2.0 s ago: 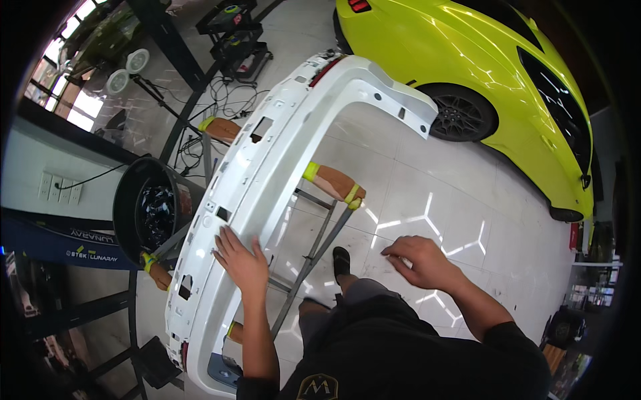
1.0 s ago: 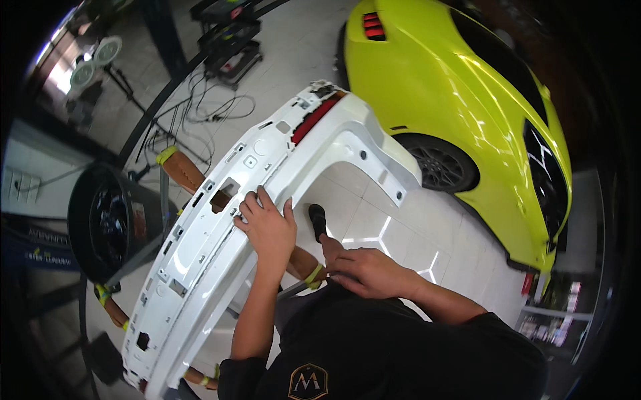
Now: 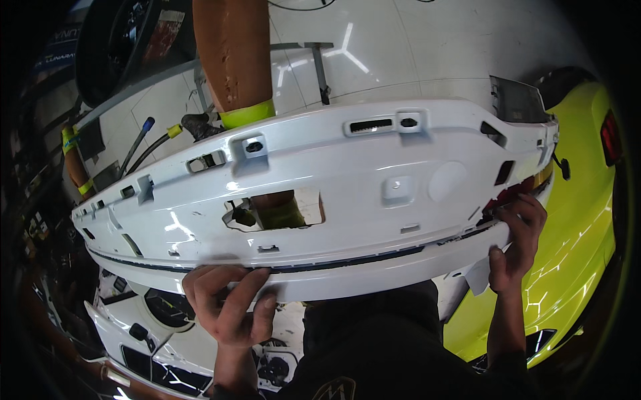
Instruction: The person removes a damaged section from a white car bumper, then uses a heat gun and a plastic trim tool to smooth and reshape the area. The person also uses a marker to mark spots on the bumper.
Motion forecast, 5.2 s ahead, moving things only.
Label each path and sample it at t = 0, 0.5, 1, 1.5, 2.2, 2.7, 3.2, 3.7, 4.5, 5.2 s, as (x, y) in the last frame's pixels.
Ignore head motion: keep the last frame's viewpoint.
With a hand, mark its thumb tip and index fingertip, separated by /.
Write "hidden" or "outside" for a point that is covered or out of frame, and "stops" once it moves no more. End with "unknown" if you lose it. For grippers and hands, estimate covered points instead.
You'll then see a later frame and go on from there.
left hand: (274, 292)/(260, 271) (257, 295)/(248, 285) (236, 290)/(231, 281) (221, 286)/(217, 277) (221, 292)/(216, 284) (224, 276)/(217, 277) (199, 255)/(192, 254) (185, 235)/(175, 227) (351, 296)/(333, 282) (484, 278)/(475, 274)
right hand: (489, 248)/(502, 210) (497, 250)/(506, 215) (540, 227)/(543, 214) (504, 244)/(501, 226) (497, 241)/(506, 229) (524, 227)/(532, 219) (538, 204)/(561, 175) (501, 249)/(498, 245) (487, 294)/(489, 286) (541, 188)/(541, 175)

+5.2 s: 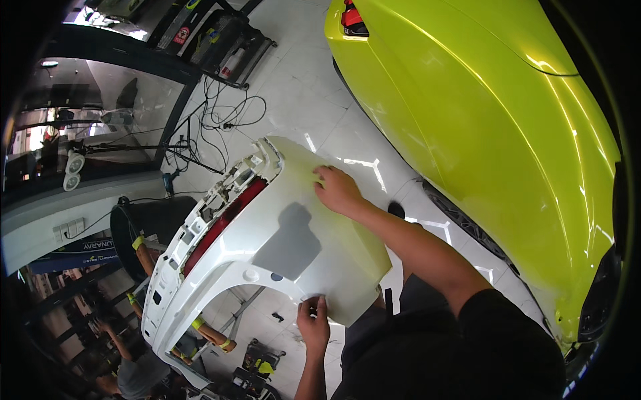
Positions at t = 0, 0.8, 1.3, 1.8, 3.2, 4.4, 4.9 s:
left hand: (324, 300)/(318, 300) (332, 312)/(310, 315) (345, 322)/(322, 329) (353, 321)/(326, 326) stops
right hand: (317, 185)/(317, 173) (281, 157)/(277, 149) (285, 155)/(279, 153) (286, 144)/(283, 147) (283, 146)/(278, 148) (288, 148)/(283, 152) (275, 142)/(274, 142)

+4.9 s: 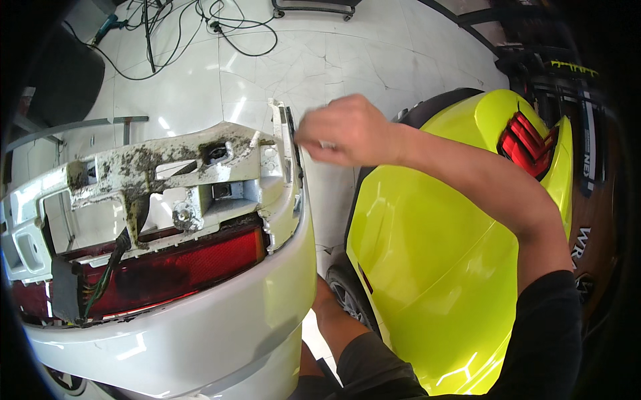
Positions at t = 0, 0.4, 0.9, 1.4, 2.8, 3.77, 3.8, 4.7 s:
right hand: (313, 142)/(311, 139) (302, 107)/(291, 106) (292, 106)/(293, 109) (285, 110)/(288, 116) (301, 94)/(294, 89) (294, 100)/(293, 103) (294, 101)/(293, 103) (290, 108)/(291, 113)

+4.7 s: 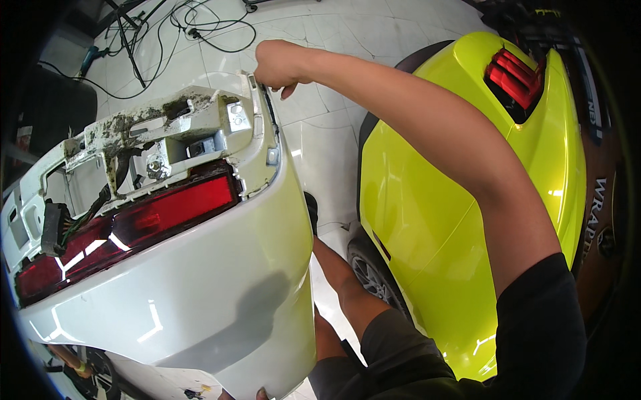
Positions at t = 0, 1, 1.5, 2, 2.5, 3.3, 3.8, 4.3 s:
thin dark strip of wrap film: (270, 108) (272, 108) (279, 122) (243, 332) hidden hidden hidden hidden
left hand: (260, 389)/(221, 386) (261, 387)/(224, 383) (261, 382)/(228, 378) (262, 372)/(228, 371) (269, 382)/(239, 374) (270, 388)/(259, 382) (239, 360)/(213, 357) (246, 371)/(226, 362)
right hand: (263, 80)/(267, 85) (269, 82)/(274, 79) (289, 144)/(294, 139) (272, 391)/(261, 381) (366, 372)/(367, 369) (417, 321)/(411, 323) (383, 304)/(385, 266) (319, 386)/(316, 370)

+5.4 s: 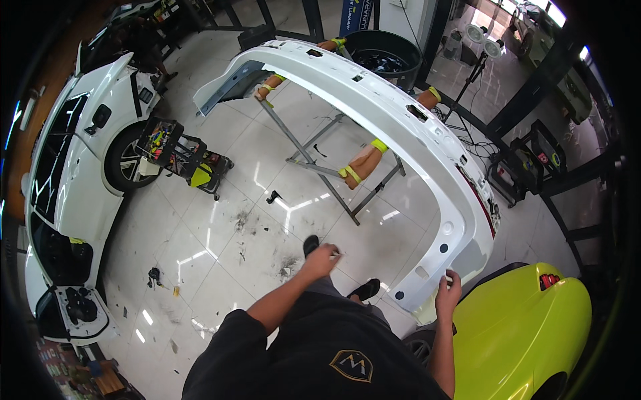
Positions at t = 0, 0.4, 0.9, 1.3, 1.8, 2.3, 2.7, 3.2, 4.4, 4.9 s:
short dark scrap of wrap film: hidden hidden hidden hidden (302, 96) (302, 93) (296, 89) (292, 91) (257, 100) hidden
left hand: (341, 256)/(336, 253) (257, 190)/(264, 200) (283, 98)/(289, 102) (301, 87)/(305, 92) (299, 91)/(302, 96) (302, 91)/(301, 93) (292, 88)/(295, 90) (290, 89)/(291, 89) (246, 103)/(241, 109) (273, 68)/(272, 71)
right hand: (443, 278)/(447, 270) (367, 213)/(367, 213) (320, 138)/(319, 143) (315, 108)/(312, 113) (302, 98)/(302, 102) (306, 102)/(308, 106) (317, 91)/(314, 98) (314, 92)/(312, 95) (266, 88)/(265, 93) (296, 48)/(300, 43)

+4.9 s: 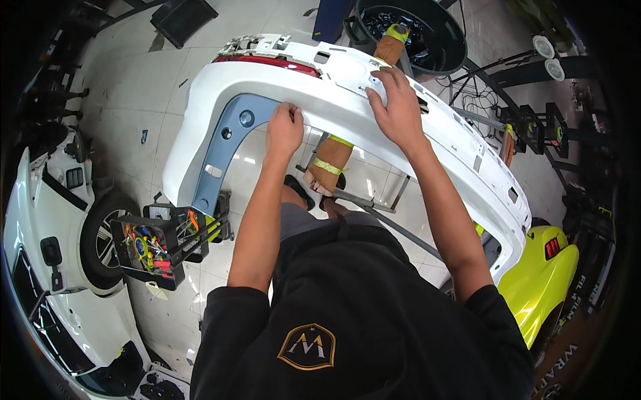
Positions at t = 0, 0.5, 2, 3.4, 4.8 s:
left hand: (299, 109)/(294, 111) (288, 107)/(284, 111) (285, 116)/(282, 116) stops
right hand: (373, 90)/(377, 75) (362, 112)/(363, 96) (360, 117)/(361, 98) stops

